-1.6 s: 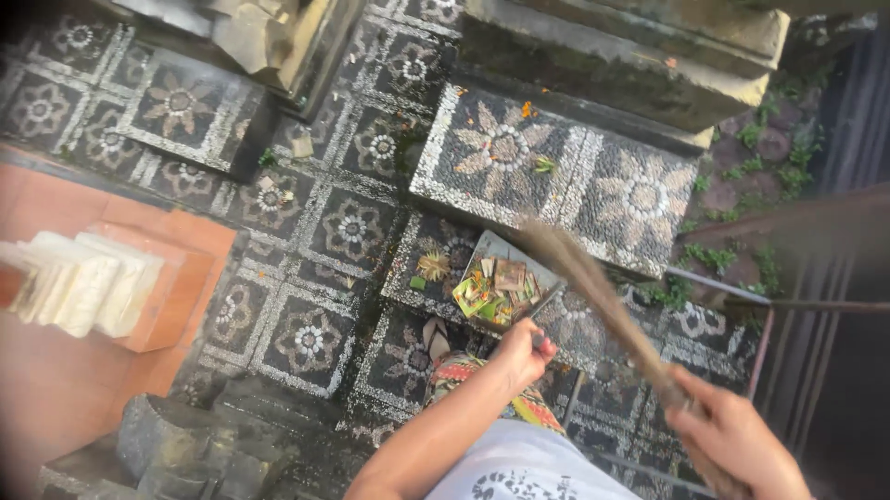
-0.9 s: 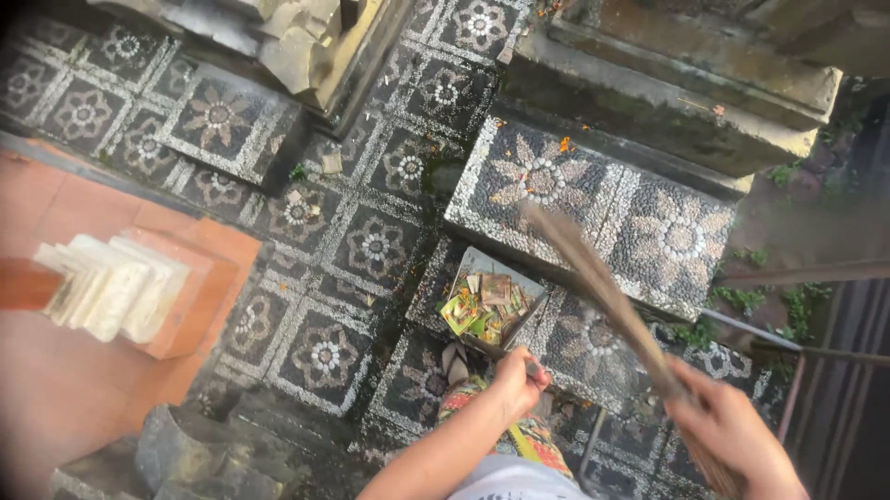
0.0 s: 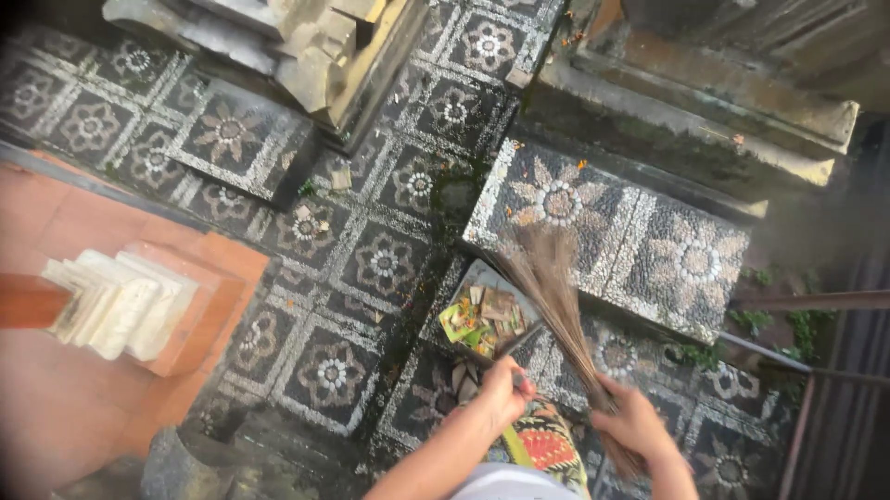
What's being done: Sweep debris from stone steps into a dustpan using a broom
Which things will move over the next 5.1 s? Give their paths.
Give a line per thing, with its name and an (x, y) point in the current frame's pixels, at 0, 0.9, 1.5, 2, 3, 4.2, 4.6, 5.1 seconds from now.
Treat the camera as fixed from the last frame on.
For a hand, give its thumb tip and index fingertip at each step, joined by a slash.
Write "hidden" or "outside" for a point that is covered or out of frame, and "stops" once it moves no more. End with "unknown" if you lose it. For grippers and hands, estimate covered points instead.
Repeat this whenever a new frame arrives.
stick broom: (573, 340) (665, 440) (570, 399) (496, 321) (579, 261) (572, 407) (512, 468) (467, 422)
gray long-handled dustpan: (487, 314) (495, 381) (482, 370) (407, 291) (386, 214) (372, 284) (362, 340) (357, 379)
round yellow palm-leaf ornament: (473, 310) (473, 310) (473, 310) (473, 310) (473, 310) (473, 310) (473, 310) (406, 294)
left hand: (520, 372)/(518, 370) (525, 432)/(524, 436) (503, 428)/(501, 416) (423, 343)/(427, 338) (380, 253)/(377, 247) (349, 331)/(340, 331) (323, 390)/(323, 378) (328, 434)/(315, 440)
right hand: (592, 420)/(597, 375) outside/(670, 475) (583, 475)/(588, 424) (488, 392)/(507, 353) (563, 311)/(585, 287) (564, 484)/(586, 451) outside/(528, 496) (443, 483)/(463, 456)

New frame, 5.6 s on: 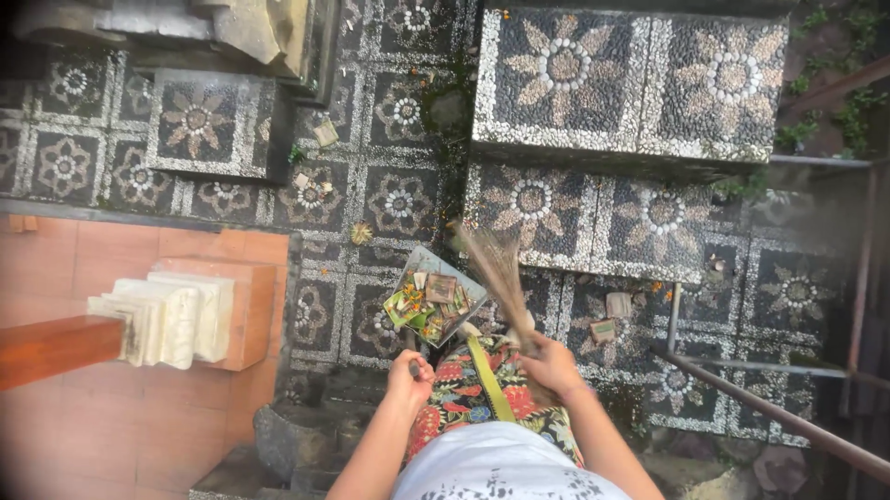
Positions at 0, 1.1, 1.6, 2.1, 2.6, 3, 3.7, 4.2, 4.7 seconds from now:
stick broom: (512, 303) (553, 273) (627, 256) (592, 282) (554, 338) (618, 395) (679, 361) (706, 326) (710, 349)
gray long-handled dustpan: (432, 297) (446, 295) (450, 294) (455, 294) (469, 301) (488, 319) (583, 320) (618, 305) (592, 301)
left hand: (421, 354)/(416, 361) (454, 342)/(453, 349) (453, 339)/(452, 344) (460, 338)/(460, 344) (466, 349)/(462, 353) (459, 369)/(456, 373) (544, 376)/(543, 377) (571, 357)/(571, 363) (547, 356)/(546, 358)
right hand: (508, 370)/(516, 344) (537, 331)/(546, 317) (599, 298)/(616, 282) (593, 341)/(604, 312) (579, 412)/(575, 372) (609, 452)/(622, 427) (668, 389)/(672, 386) (682, 342)/(682, 342) (700, 376)/(697, 367)

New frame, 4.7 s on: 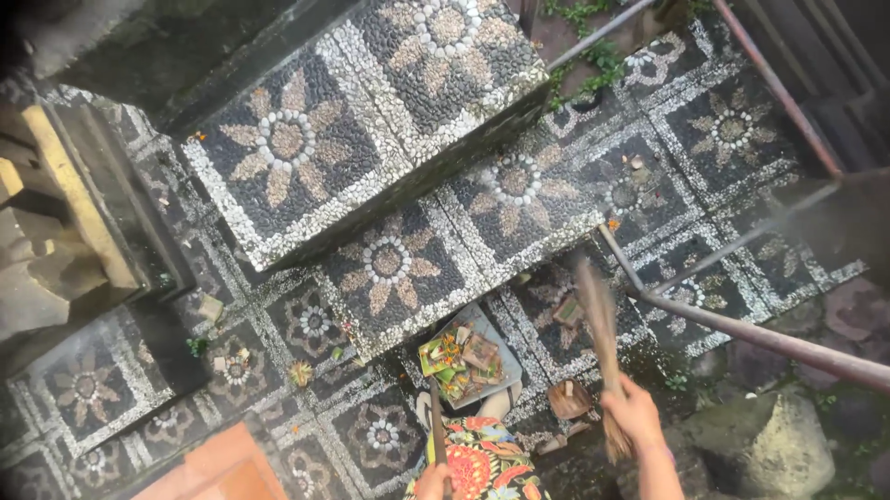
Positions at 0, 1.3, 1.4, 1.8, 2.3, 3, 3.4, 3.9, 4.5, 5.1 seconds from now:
stick broom: (604, 347) (574, 406) (548, 421) (560, 460) outside outside outside outside outside outside
gray long-handled dustpan: (469, 360) (424, 413) (428, 410) (418, 428) (382, 476) (333, 499) (313, 484) (257, 493) (263, 495) (236, 499)
brown woven offering basket: (569, 399) (569, 399) (569, 399) (569, 399) (561, 407) (452, 386) (418, 359) (418, 359) (386, 381) (327, 360)
square palm-leaf tray with green trim: (569, 311) (562, 330) hidden hidden hidden outside stops
left hand: (450, 470)/(450, 473) outside outside outside outside outside outside outside outside outside
right hand: (607, 398)/(607, 375) (563, 453)/(571, 431) (542, 469)/(545, 444) outside/(554, 487) outside outside outside outside outside outside

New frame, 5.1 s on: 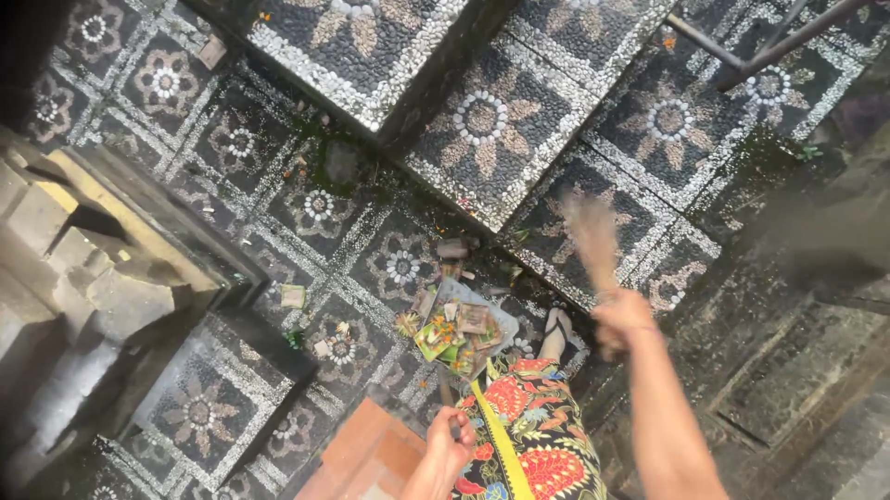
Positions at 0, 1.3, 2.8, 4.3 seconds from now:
stick broom: (599, 271) (768, 237) (705, 191) (553, 330)
gray long-handled dustpan: (464, 329) (623, 211) (603, 197) (410, 342)
brown woven offering basket: (453, 250) hidden hidden (450, 228)
left hand: (461, 413)/(455, 418) (618, 306)/(617, 309) (621, 283)/(620, 285) (436, 422)/(432, 430)
right hand: (597, 312)/(599, 300) (825, 288)/(804, 263) (740, 224)/(727, 205) (566, 375)/(564, 369)

